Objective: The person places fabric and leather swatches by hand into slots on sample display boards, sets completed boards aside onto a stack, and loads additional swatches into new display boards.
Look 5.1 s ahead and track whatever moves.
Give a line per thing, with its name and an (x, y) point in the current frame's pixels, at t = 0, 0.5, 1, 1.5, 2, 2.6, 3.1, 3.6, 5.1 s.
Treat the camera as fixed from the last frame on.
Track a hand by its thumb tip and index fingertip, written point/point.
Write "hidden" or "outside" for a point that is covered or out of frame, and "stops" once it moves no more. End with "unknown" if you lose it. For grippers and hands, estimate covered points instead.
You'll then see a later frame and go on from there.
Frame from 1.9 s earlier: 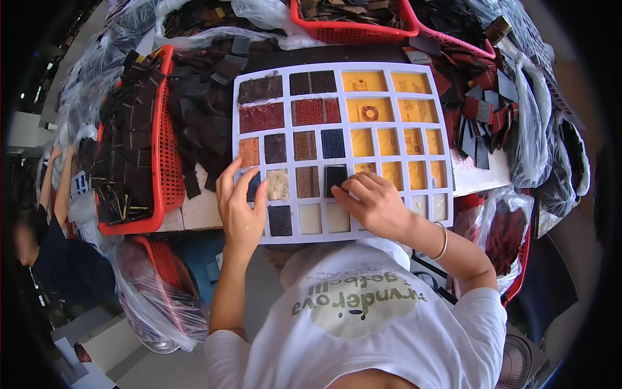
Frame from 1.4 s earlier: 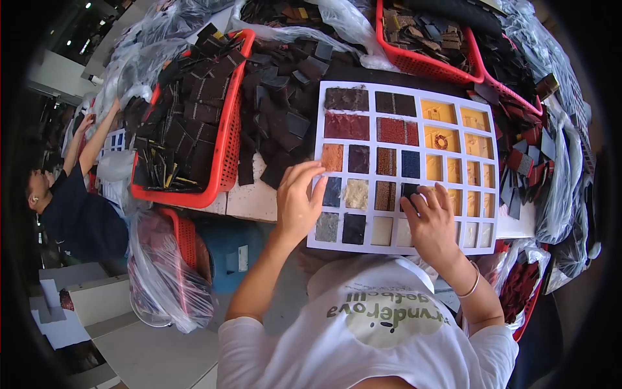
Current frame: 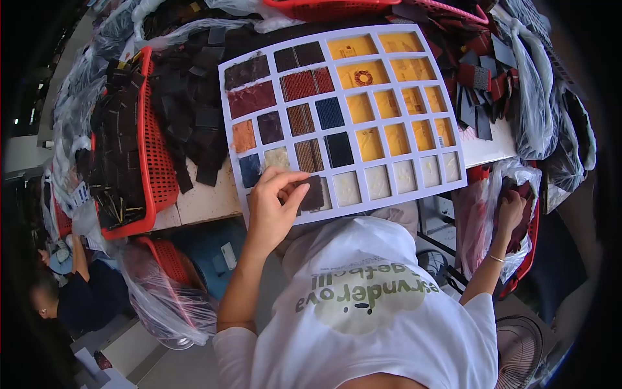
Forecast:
white sample board with yellow slots: (344, 121) (344, 121) (344, 121) (344, 121) (347, 115) outside hidden hidden hidden
burgundy velvet swatch: hidden (436, 174) (347, 191) stops
left hand: (305, 187)/(305, 177) (324, 222)/(319, 189) (320, 222)/(318, 205) (314, 226)/(312, 207) (244, 205)/(230, 193) (241, 185)/(224, 171) (287, 152)/(266, 140) (283, 150)/(264, 138) (282, 149)/(263, 138)
right hand: (506, 199)/(512, 191) (449, 178)/(451, 160) (358, 206)/(350, 184) (426, 182)/(428, 169) (475, 183)/(459, 172) (536, 21)/(524, 3) unknown

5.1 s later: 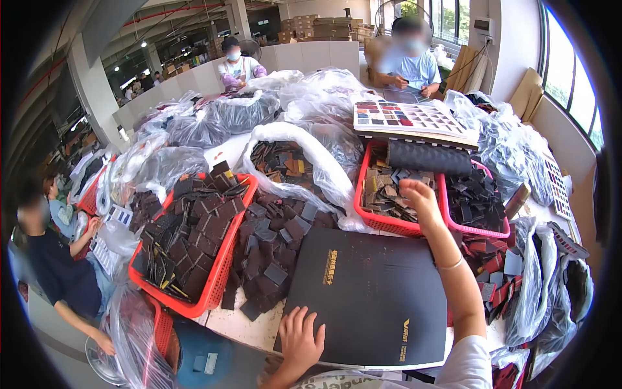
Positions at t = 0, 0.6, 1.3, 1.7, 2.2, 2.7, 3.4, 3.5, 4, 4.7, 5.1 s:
white sample board with blue and black slots: (111, 238) (111, 238) (111, 238) (111, 238) (111, 238) (111, 238) (111, 238) (111, 238) (111, 238) (172, 228) (193, 230)
left hand: (323, 328)/(314, 315) (354, 305)/(354, 303) (399, 263)/(396, 277) (399, 267)/(399, 270) (401, 267)/(400, 267) (403, 268)/(402, 267) (396, 264)/(397, 261) (396, 266)/(398, 259) (395, 266)/(396, 264) (111, 289)/(114, 298) (144, 325)/(139, 306)
right hand: (406, 191)/(402, 184) (368, 280)/(366, 283) (405, 264)/(399, 267) (407, 265)/(399, 265) (409, 266)/(402, 264) (413, 264)/(404, 265) (408, 264)/(407, 262) (405, 265)/(405, 262) (402, 267)/(401, 262) (299, 327)/(294, 326) (223, 326)/(215, 317)

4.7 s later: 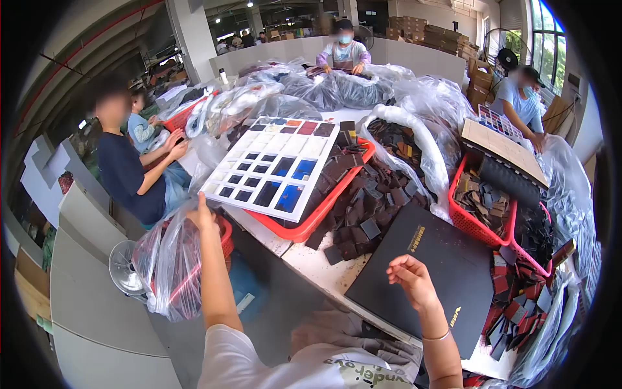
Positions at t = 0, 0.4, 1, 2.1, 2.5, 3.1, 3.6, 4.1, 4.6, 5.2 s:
white sample board with blue and black slots: (273, 165) (310, 168) (413, 232) (429, 295) stops
long dark brown textured swatch: hidden hidden hidden hidden (384, 216) (402, 227) (397, 233) (436, 236) (441, 247) (441, 246)
red, yellow and grey striped swatch: hidden hidden hidden hidden hidden (508, 292) (441, 262) (434, 262) stops
left hand: (202, 191)/(195, 203) (254, 223)/(250, 206) (273, 207)/(274, 206) (311, 188)/(308, 176) (371, 214)/(371, 201) (394, 221)/(392, 216) (388, 227)/(387, 222) (431, 231)/(430, 223) (437, 242)/(440, 230) (435, 246)/(441, 239)
right hand: (396, 269)/(393, 266) (340, 244)/(322, 240) (483, 303)/(472, 289) (517, 371)/(516, 369) (532, 331)/(537, 329) (516, 305)/(517, 299) (452, 264)/(452, 260) (443, 270)/(445, 263) (444, 276)/(442, 273) (441, 279)/(442, 276)

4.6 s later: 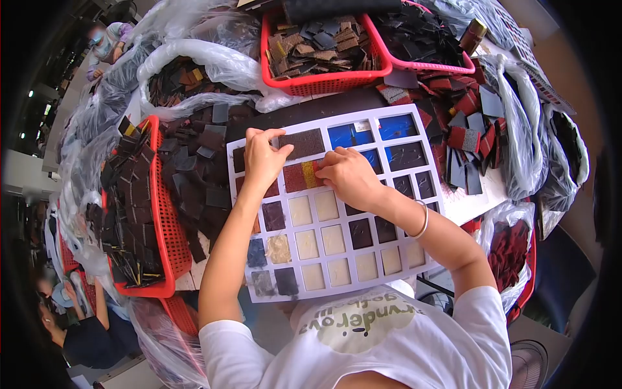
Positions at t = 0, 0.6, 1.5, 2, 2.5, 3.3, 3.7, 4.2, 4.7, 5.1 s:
blue striped swatch: hidden hidden hidden hidden (534, 120) (328, 200) stops
left hand: (290, 147)/(282, 130) (288, 159)/(289, 144) (202, 87)/(199, 89) (205, 94)/(207, 94) (202, 89)/(197, 80) (289, 219)/(285, 212) (274, 221)/(277, 215) (291, 227)/(290, 213) (293, 227)/(295, 210) (293, 202)/(289, 189)
right hand: (329, 181)/(323, 180) (330, 184)/(327, 181) (534, 144)/(533, 147) (538, 145)/(540, 146) (544, 128)/(544, 120) (334, 193)/(327, 190) (343, 228)/(331, 222) (338, 218)/(333, 210) (340, 220)/(333, 216) (352, 156)/(351, 151)

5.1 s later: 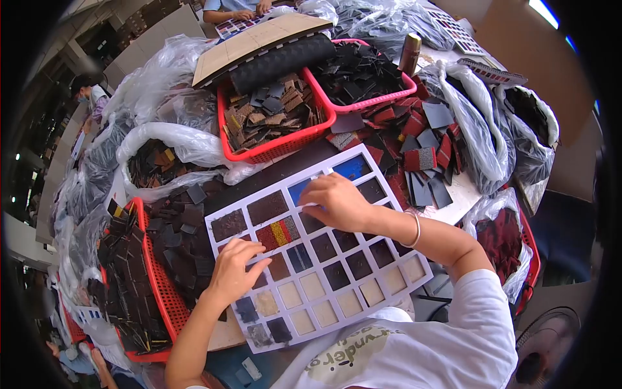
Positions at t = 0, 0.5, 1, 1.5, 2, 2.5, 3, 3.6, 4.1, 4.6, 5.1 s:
brown woven swatch: hidden hidden (244, 204) (288, 296) (287, 296) (280, 289) (290, 293) stops
black swatch: hidden hidden (322, 226) (309, 286) (306, 291) (297, 286) (312, 287) stops
dark brown swatch: hidden hidden hidden hidden hidden hidden hidden (269, 314) (293, 327) (298, 326) (300, 325)
burgundy velvet swatch: hidden hidden hidden hidden hidden hidden hidden hidden (318, 334) (310, 328) (314, 322)
left hand: (266, 261)/(261, 251) (236, 136)/(230, 134) (238, 205)/(235, 197) (291, 314)/(288, 308) (287, 309)/(288, 294) (279, 298)/(278, 288) (210, 271)/(198, 259) (257, 315)/(251, 301) (287, 317)/(290, 308) (293, 328)/(296, 319) (294, 331)/(294, 322)
right hand: (307, 211)/(306, 207) (350, 90)/(351, 82) (328, 227)/(320, 210) (321, 290)/(310, 269) (320, 300)/(310, 286) (307, 291)/(305, 282) (360, 275)/(362, 264) (488, 240)/(493, 232) (338, 313)/(330, 307) (338, 328)/(325, 312) (341, 337)/(328, 320)

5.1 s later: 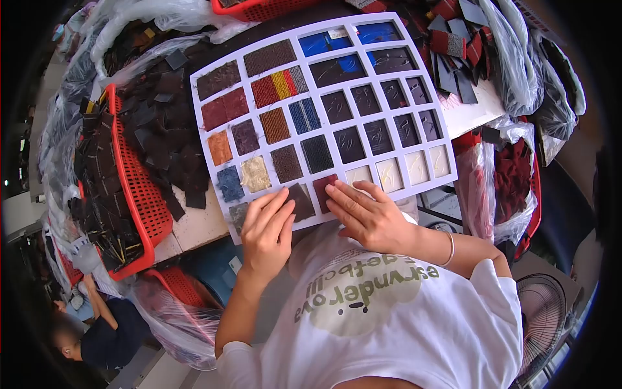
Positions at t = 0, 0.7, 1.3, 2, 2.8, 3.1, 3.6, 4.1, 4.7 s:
white sample board with blue and black slots: (321, 121) (321, 121) (321, 121) (321, 121) (322, 119) (329, 79) hidden outside hidden
dark brown swatch: (300, 202) (310, 199) (308, 198) (315, 199) (291, 217) (291, 217) (291, 217) hidden hidden
burgundy velvet swatch: (327, 193) (348, 188) (337, 184) (339, 183) (327, 218) (327, 218) (327, 218) (327, 218) hidden
left hand: (289, 216)/(290, 202) (295, 215)/(294, 205) (295, 212)/(296, 190) (303, 205)/(308, 198) (229, 231)/(226, 224) (220, 244)/(221, 225) (241, 183)/(239, 175) (249, 182)/(245, 179) (172, 181)/(155, 176)
right hand: (349, 228)/(335, 202) (356, 220)/(346, 195) (348, 221)/(333, 198) (341, 217)/(330, 195) (469, 169)/(456, 155) (544, 166)/(532, 129) unknown

